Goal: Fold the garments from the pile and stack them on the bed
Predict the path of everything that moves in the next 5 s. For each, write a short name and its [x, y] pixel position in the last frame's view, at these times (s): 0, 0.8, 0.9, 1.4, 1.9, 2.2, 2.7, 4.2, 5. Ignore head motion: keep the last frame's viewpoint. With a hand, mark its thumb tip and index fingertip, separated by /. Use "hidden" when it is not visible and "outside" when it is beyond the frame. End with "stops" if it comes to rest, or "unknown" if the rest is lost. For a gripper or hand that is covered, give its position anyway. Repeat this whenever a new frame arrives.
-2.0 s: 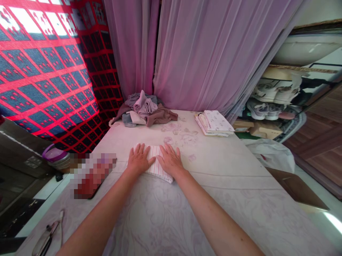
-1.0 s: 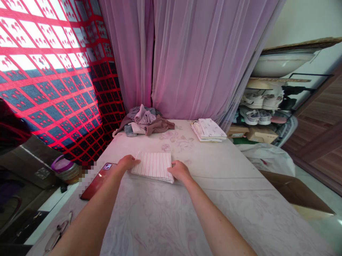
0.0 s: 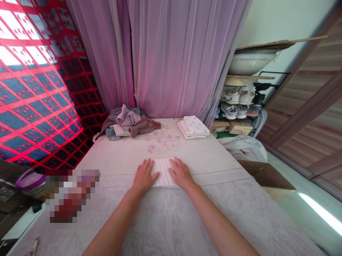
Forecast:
white pink-striped pants: [163, 173] [170, 168] [172, 164] [190, 157] [195, 101] [194, 120] [194, 122] hidden [196, 124]
left hand: [158, 173]/[154, 162] [122, 157]/[129, 154] [122, 158]/[128, 154] [123, 159]/[129, 153] [125, 160]/[128, 154] stops
right hand: [171, 168]/[171, 160] [178, 159]/[176, 157] [179, 155]/[177, 153] [194, 144]/[191, 143] [202, 109]/[200, 107] [200, 129]/[197, 127] [201, 132]/[196, 129] unknown

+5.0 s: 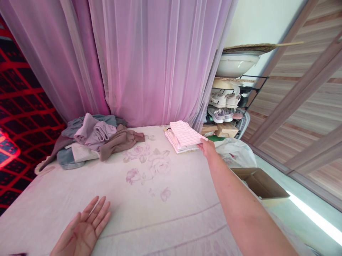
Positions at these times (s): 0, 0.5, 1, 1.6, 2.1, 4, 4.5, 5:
white pink-striped pants: [186, 134] [186, 133] [182, 131] [184, 129] [187, 126] [177, 130] [158, 163] [158, 166]
right hand: [199, 140]/[200, 138] [192, 146]/[191, 138] [186, 142]/[181, 136] [191, 128]/[191, 129] [195, 125]/[195, 128] [182, 115]/[181, 118] [172, 152]/[169, 151] [168, 166]/[169, 163]

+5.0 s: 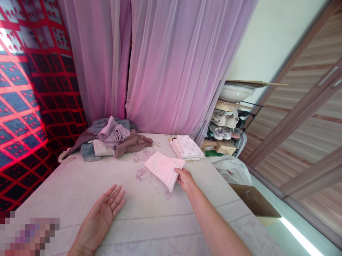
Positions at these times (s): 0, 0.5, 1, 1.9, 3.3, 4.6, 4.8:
white pink-striped pants: [165, 169] [157, 164] [151, 198] [152, 197] [144, 207] [160, 200] [159, 202]
left hand: [107, 195]/[115, 184] [106, 194]/[116, 185] [107, 194]/[116, 186] [122, 203]/[128, 198] [77, 208]/[77, 206] [95, 192]/[99, 192] [109, 191]/[111, 187]
right hand: [174, 170]/[175, 167] [156, 184]/[150, 181] [161, 173]/[163, 167] [116, 230]/[112, 213] [204, 167]/[202, 165] [229, 172]/[224, 167] [216, 181]/[214, 177]

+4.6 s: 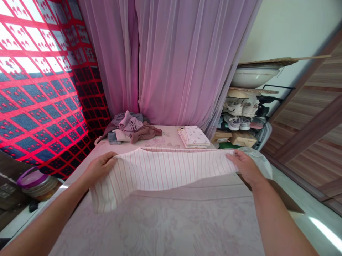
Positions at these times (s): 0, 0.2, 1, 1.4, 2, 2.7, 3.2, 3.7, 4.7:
white pink-striped pants: [160, 169] [163, 175] [165, 179] [167, 176] [167, 176] [166, 175] [167, 175] [167, 175] [162, 172]
left hand: [116, 158]/[119, 159] [127, 162]/[128, 161] [153, 163]/[153, 161] [152, 159]/[152, 160] [155, 178]/[155, 168] [121, 169]/[120, 170] [124, 168]/[124, 163] [159, 178]/[158, 168] [188, 177]/[186, 170]
right hand: [226, 155]/[224, 152] [217, 165]/[217, 162] [216, 171]/[218, 172] [218, 171]/[219, 172] [218, 170]/[222, 166] [217, 172]/[220, 169] [217, 171]/[219, 169] [218, 173]/[220, 169] [209, 159]/[211, 154]

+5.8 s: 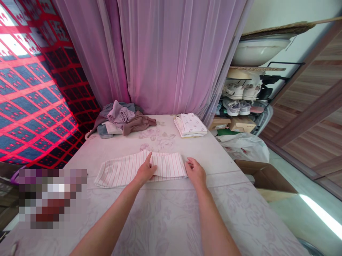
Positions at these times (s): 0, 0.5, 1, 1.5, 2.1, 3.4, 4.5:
right hand: [186, 163]/[186, 159] [183, 165]/[182, 156] [177, 162]/[173, 157] [174, 156]/[170, 157] [171, 157]/[170, 157] [176, 156]/[175, 157] [167, 169]/[169, 159]

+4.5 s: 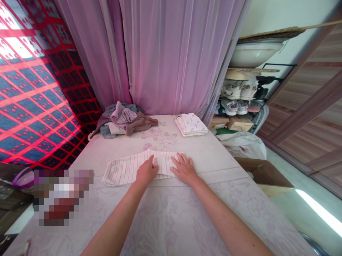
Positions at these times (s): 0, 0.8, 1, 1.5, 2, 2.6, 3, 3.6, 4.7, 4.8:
white pink-striped pants: [143, 166] [145, 165] [145, 166] [143, 166] [133, 170] [133, 170] [139, 167] [145, 166] stops
left hand: [157, 166]/[154, 156] [166, 170]/[163, 159] [166, 169]/[163, 159] [167, 165]/[167, 160] [159, 151]/[158, 157] [159, 149]/[160, 154] [166, 152]/[170, 155] [179, 155]/[180, 153] [185, 153]/[179, 155] [184, 154]/[179, 155]
right hand: [171, 167]/[172, 158] [183, 162]/[184, 156] [185, 165]/[188, 166] [180, 162]/[181, 157] [162, 158]/[161, 154] [159, 164]/[159, 159] [176, 162]/[174, 156] [189, 173]/[187, 166] [189, 172]/[188, 169] [189, 173]/[188, 170]

